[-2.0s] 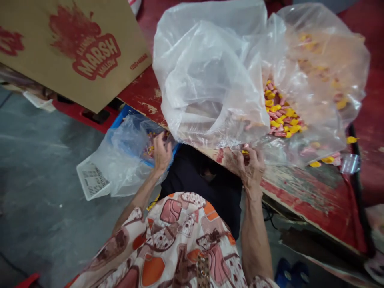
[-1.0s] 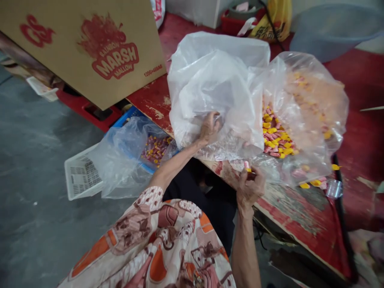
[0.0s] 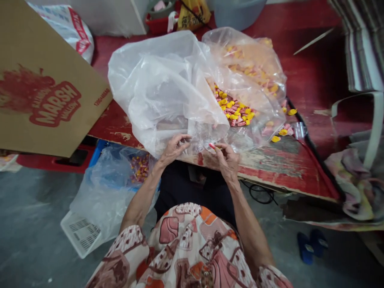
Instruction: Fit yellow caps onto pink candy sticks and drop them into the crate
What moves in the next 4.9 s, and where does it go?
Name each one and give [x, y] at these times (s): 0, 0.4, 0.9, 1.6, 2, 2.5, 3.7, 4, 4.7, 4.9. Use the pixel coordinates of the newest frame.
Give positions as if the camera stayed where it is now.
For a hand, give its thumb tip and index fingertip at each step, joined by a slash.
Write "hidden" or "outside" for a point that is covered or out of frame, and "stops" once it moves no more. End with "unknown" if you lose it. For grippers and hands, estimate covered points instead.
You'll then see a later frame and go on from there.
pink candy stick with yellow cap: [212, 147] [209, 151] [210, 151] [210, 154] [211, 151] [210, 153] [144, 169] hidden hidden hidden
left hand: [189, 144]/[191, 138] [195, 152]/[200, 147] [208, 150]/[204, 148] [213, 153]/[208, 151] [213, 153]/[209, 150] [211, 151]/[209, 150] [143, 167]/[142, 168] [158, 140]/[159, 137] [186, 139]/[185, 138] [200, 149]/[198, 149]
right hand: [215, 147]/[212, 147] [212, 151]/[209, 152] [210, 152]/[208, 149] [237, 154]/[229, 149] [235, 154]/[227, 149] [244, 128]/[242, 119] [206, 152]/[203, 151] [205, 152]/[203, 150] [203, 151]/[202, 150] [202, 155]/[202, 149]

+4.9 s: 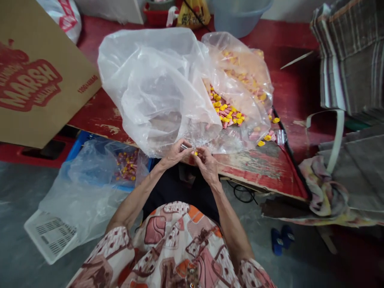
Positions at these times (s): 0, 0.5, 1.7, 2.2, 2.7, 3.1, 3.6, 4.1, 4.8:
pink candy stick with yellow cap: [195, 153] [198, 154] [183, 153] [136, 150] hidden hidden hidden hidden hidden
left hand: [193, 149]/[190, 148] [200, 151]/[199, 148] [182, 154]/[182, 153] [139, 149]/[138, 143] [174, 118]/[174, 116] [183, 146]/[185, 141] [194, 152]/[193, 150] [196, 151]/[195, 150] [200, 151]/[200, 152]
right hand: [194, 154]/[194, 149] [227, 128]/[225, 120] [198, 147]/[200, 148] [197, 150]/[197, 150] [201, 146]/[201, 148] [201, 140]/[200, 144] [222, 145]/[217, 146] [226, 128]/[223, 122] [221, 123]/[219, 121]

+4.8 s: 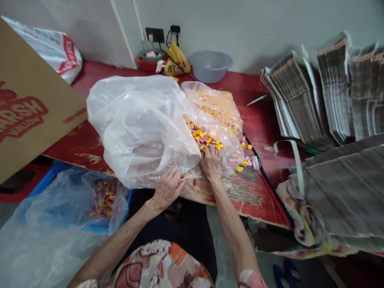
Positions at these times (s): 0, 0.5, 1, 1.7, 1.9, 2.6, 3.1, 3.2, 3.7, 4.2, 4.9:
pink candy stick with yellow cap: hidden hidden [212, 167] [180, 178] [180, 178] [178, 178] [174, 178] [177, 181] [181, 180] [186, 181] hidden
left hand: [182, 180]/[182, 181] [186, 183]/[191, 176] [183, 184]/[186, 169] [121, 192]/[114, 185] [108, 194]/[99, 188] [149, 150]/[148, 144] [171, 173]/[169, 171] [176, 177]/[173, 175] [182, 177]/[180, 176] [188, 183]/[186, 184] [191, 182]/[189, 183]
right hand: [203, 150]/[201, 148] [206, 155]/[204, 153] [207, 164]/[209, 162] [180, 180]/[176, 175] [181, 180]/[177, 175] [177, 179]/[176, 175] [173, 179]/[176, 173] [175, 182]/[176, 175] [202, 179]/[198, 176] stops

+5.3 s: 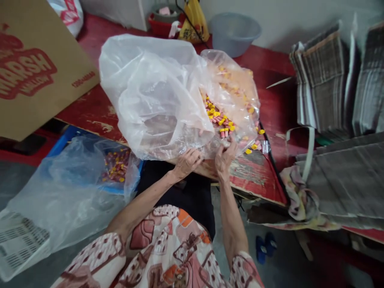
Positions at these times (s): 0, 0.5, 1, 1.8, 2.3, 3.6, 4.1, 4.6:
pink candy stick with yellow cap: hidden hidden [205, 151] [207, 152] [210, 152] [196, 153] [193, 148] [191, 150]
left hand: [201, 157]/[198, 160] [196, 155]/[197, 152] [196, 156]/[198, 154] [199, 157]/[205, 152] [201, 150]/[205, 146] [189, 155]/[191, 153] [184, 155]/[187, 152] [120, 165]/[118, 164]
right hand: [222, 146]/[226, 135] [223, 137]/[222, 132] [203, 151]/[205, 153] [205, 150]/[206, 152] [207, 150]/[208, 152] [196, 152]/[198, 154] [195, 147]/[197, 150] [191, 147]/[192, 151]

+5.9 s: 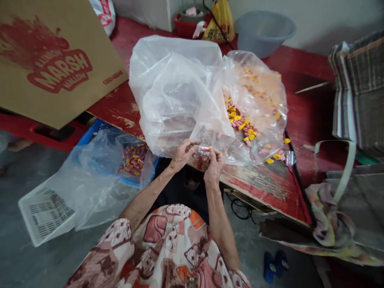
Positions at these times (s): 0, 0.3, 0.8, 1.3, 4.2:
pink candy stick with yellow cap: [205, 150] [204, 155] [209, 152] [216, 159] [189, 131]
left hand: [198, 145]/[200, 143] [201, 151]/[203, 152] [209, 147]/[210, 149] [213, 150]/[212, 148] [195, 119]/[191, 119]
right hand: [213, 146]/[209, 151] [221, 158]/[216, 156] [223, 160]/[219, 155] [245, 142]/[246, 131] [220, 145]/[218, 148]

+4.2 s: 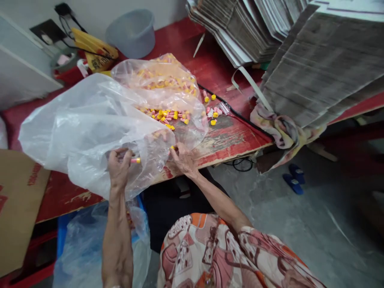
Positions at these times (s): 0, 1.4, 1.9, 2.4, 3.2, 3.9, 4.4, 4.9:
pink candy stick with yellow cap: [136, 161] [165, 158] [170, 161] [176, 162] hidden hidden hidden [170, 164]
pink candy stick with yellow cap: [173, 148] [165, 151] [172, 156] [177, 157] hidden hidden hidden [167, 161]
left hand: [131, 149]/[130, 150] [163, 151]/[159, 151] [170, 152]/[166, 153] [177, 151]/[172, 156] [178, 163]/[180, 155] [172, 159]/[182, 154] [171, 161]/[178, 159] [161, 155]/[161, 152]
right hand: [171, 148]/[172, 151] [184, 146]/[182, 148] [184, 146]/[182, 148] [185, 147]/[182, 149] [188, 152]/[189, 154] [182, 156]/[188, 159] [182, 156]/[185, 157] [181, 124]/[176, 119]

